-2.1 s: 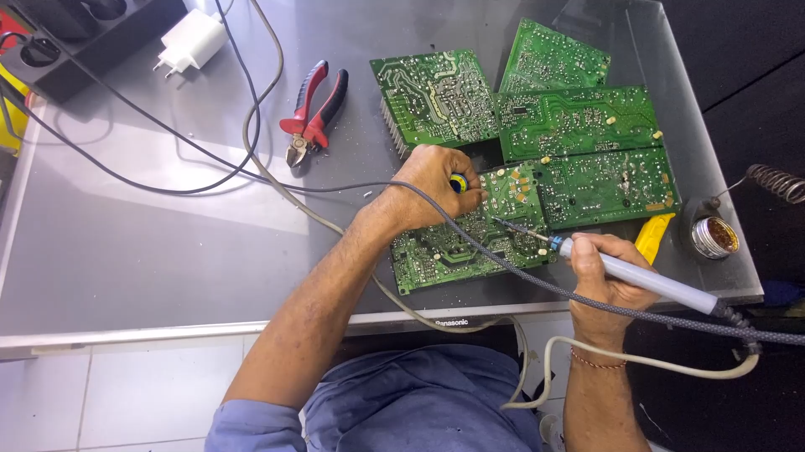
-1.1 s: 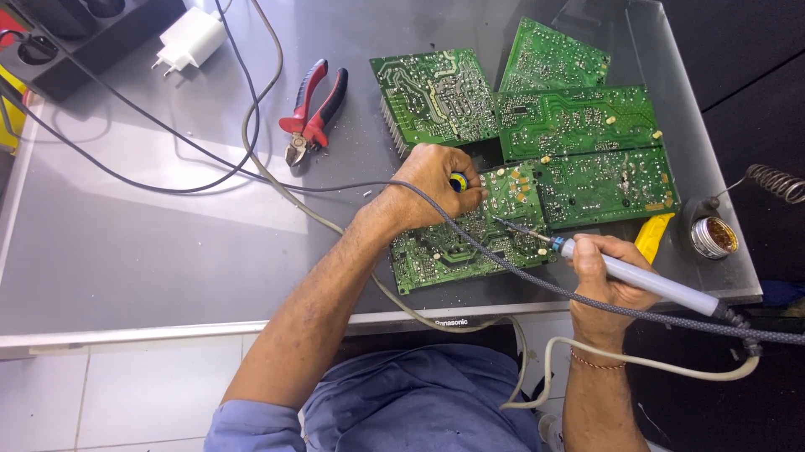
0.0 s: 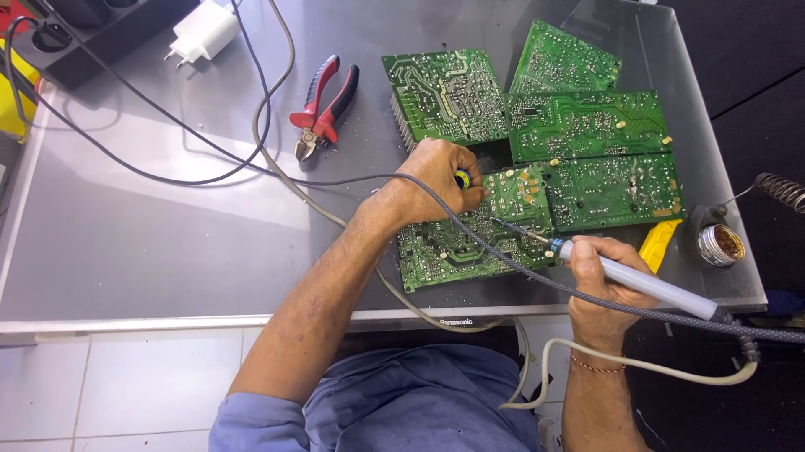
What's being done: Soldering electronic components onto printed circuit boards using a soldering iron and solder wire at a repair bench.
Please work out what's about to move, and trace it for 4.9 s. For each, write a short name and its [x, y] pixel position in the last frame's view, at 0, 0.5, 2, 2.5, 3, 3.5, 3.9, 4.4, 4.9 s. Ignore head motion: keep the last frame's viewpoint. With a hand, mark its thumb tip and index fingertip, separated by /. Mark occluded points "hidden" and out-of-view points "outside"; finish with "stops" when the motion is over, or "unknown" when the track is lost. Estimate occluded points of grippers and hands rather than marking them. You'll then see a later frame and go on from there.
grey-handled soldering iron: [616, 271] [615, 270] [618, 272] [633, 288] [628, 285] stops
left hand: [480, 194]/[474, 195] [480, 193]/[475, 196] [484, 187]/[479, 190] [490, 200]/[481, 200] [494, 206]/[483, 204] stops
right hand: [583, 241]/[581, 243] [583, 240]/[580, 242] [587, 243]/[583, 243] [603, 260]/[599, 262] [597, 256]/[592, 255] stops

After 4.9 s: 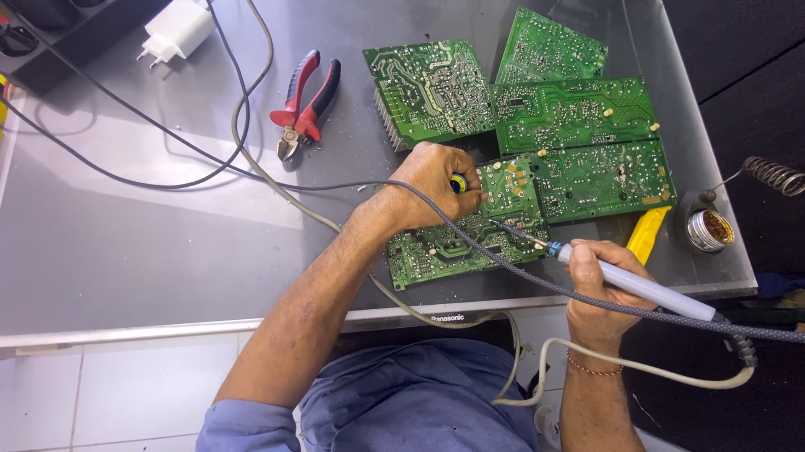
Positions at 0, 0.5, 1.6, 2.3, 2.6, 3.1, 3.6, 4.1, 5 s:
grey-handled soldering iron: [613, 275] [618, 274] [625, 271] [621, 272] [620, 271] [619, 271] [618, 271] [617, 271] [624, 253]
right hand: [582, 247]/[579, 246] [586, 246]/[584, 246] [587, 240]/[587, 241] [583, 242]/[582, 245] [584, 241]/[582, 244] [582, 242]/[581, 243] [581, 241]/[582, 244] [582, 242]/[580, 243] [581, 224]/[581, 228]

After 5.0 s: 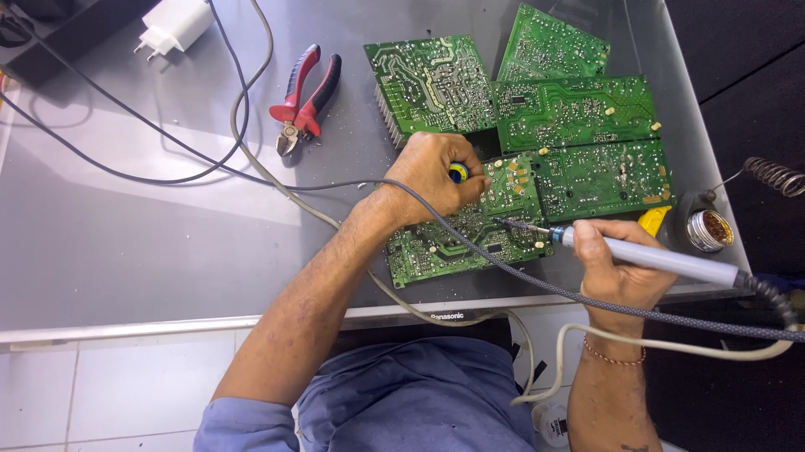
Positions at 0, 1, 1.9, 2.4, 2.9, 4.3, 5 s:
grey-handled soldering iron: [625, 252] [662, 285] [684, 325] [684, 275] [671, 252] [634, 229] [642, 232]
small yellow and blue solder wire spool: [457, 172] [443, 150] [390, 297] [364, 295] [370, 296] stops
left hand: [485, 182]/[476, 185] [487, 146]/[469, 157] [429, 281]/[423, 290] [401, 277]/[394, 293] [408, 278]/[400, 291] stops
right hand: [583, 223]/[582, 227] [640, 268]/[629, 263] [658, 304]/[655, 299] [662, 247]/[661, 255] [644, 225]/[638, 232] [604, 208]/[600, 215] [610, 210]/[605, 217]

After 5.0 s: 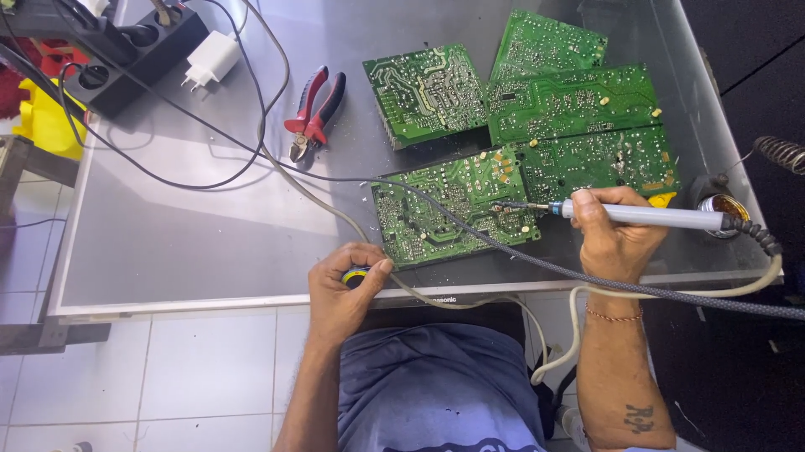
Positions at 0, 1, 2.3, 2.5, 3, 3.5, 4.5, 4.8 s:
small yellow and blue solder wire spool: [356, 275] [371, 249] [444, 210] [446, 210] [450, 211] [450, 211] [441, 210] [441, 210]
left hand: [390, 261]/[383, 272] [409, 233]/[404, 243] [474, 195]/[467, 199] [475, 195]/[468, 199] [476, 200]/[473, 200] [477, 202]/[473, 201] [467, 198]/[463, 198] [468, 199]/[464, 200]

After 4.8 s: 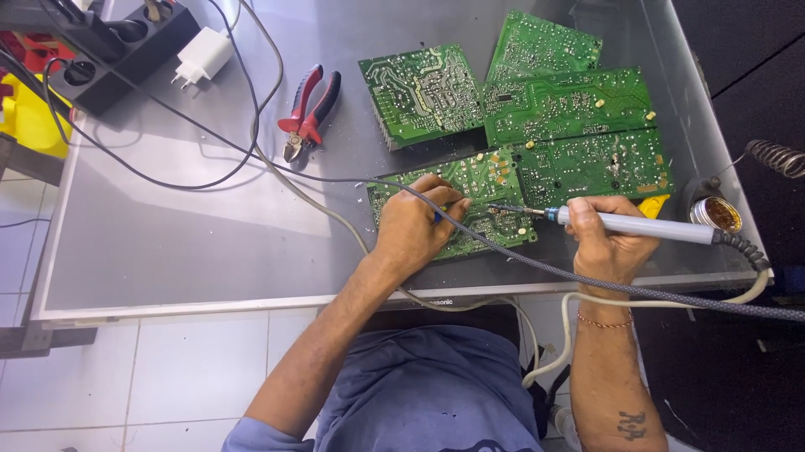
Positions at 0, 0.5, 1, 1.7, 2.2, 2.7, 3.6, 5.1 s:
grey-handled soldering iron: [609, 222] [609, 222] [610, 222] [610, 222] [620, 227] [609, 223] [611, 222] [621, 255]
small yellow and blue solder wire spool: [439, 212] [446, 210] [448, 211] [431, 213] [399, 199] [415, 206] [415, 208] [432, 178]
left hand: [466, 201]/[462, 202] [475, 202]/[471, 202] [475, 206]/[474, 202] [460, 200]/[456, 200] [429, 189]/[428, 186] [447, 193]/[443, 193] [445, 194]/[442, 196] [460, 178]/[458, 184]
right hand: [579, 202]/[577, 207] [579, 202]/[577, 208] [575, 197]/[577, 202] [573, 197]/[575, 203] [589, 207]/[585, 210] [577, 202]/[576, 208] [584, 200]/[581, 206] [592, 243]/[609, 236]

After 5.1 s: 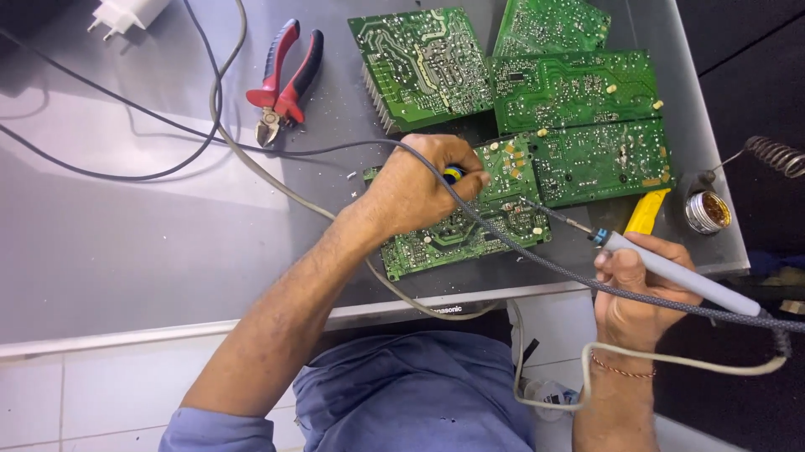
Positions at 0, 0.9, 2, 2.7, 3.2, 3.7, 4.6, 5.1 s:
grey-handled soldering iron: [652, 262] [636, 177] [615, 184] [617, 187] [629, 186] [638, 189] [631, 191] [629, 192]
small yellow and blue solder wire spool: [452, 175] [432, 156] [438, 165] [441, 169] [434, 156] [443, 170] [454, 182] [457, 186]
left hand: [487, 176]/[480, 181] [469, 159]/[459, 169] [470, 173]/[463, 178] [471, 178]/[465, 184] [470, 159]/[463, 169] [474, 175]/[466, 180] [484, 182]/[474, 188] [484, 182]/[474, 185]
right hand: [623, 250]/[635, 240] [608, 157]/[612, 174] [584, 167]/[591, 178] [588, 171]/[597, 179] [606, 170]/[613, 179] [613, 175]/[619, 187] [602, 179]/[609, 185] [599, 177]/[605, 188]

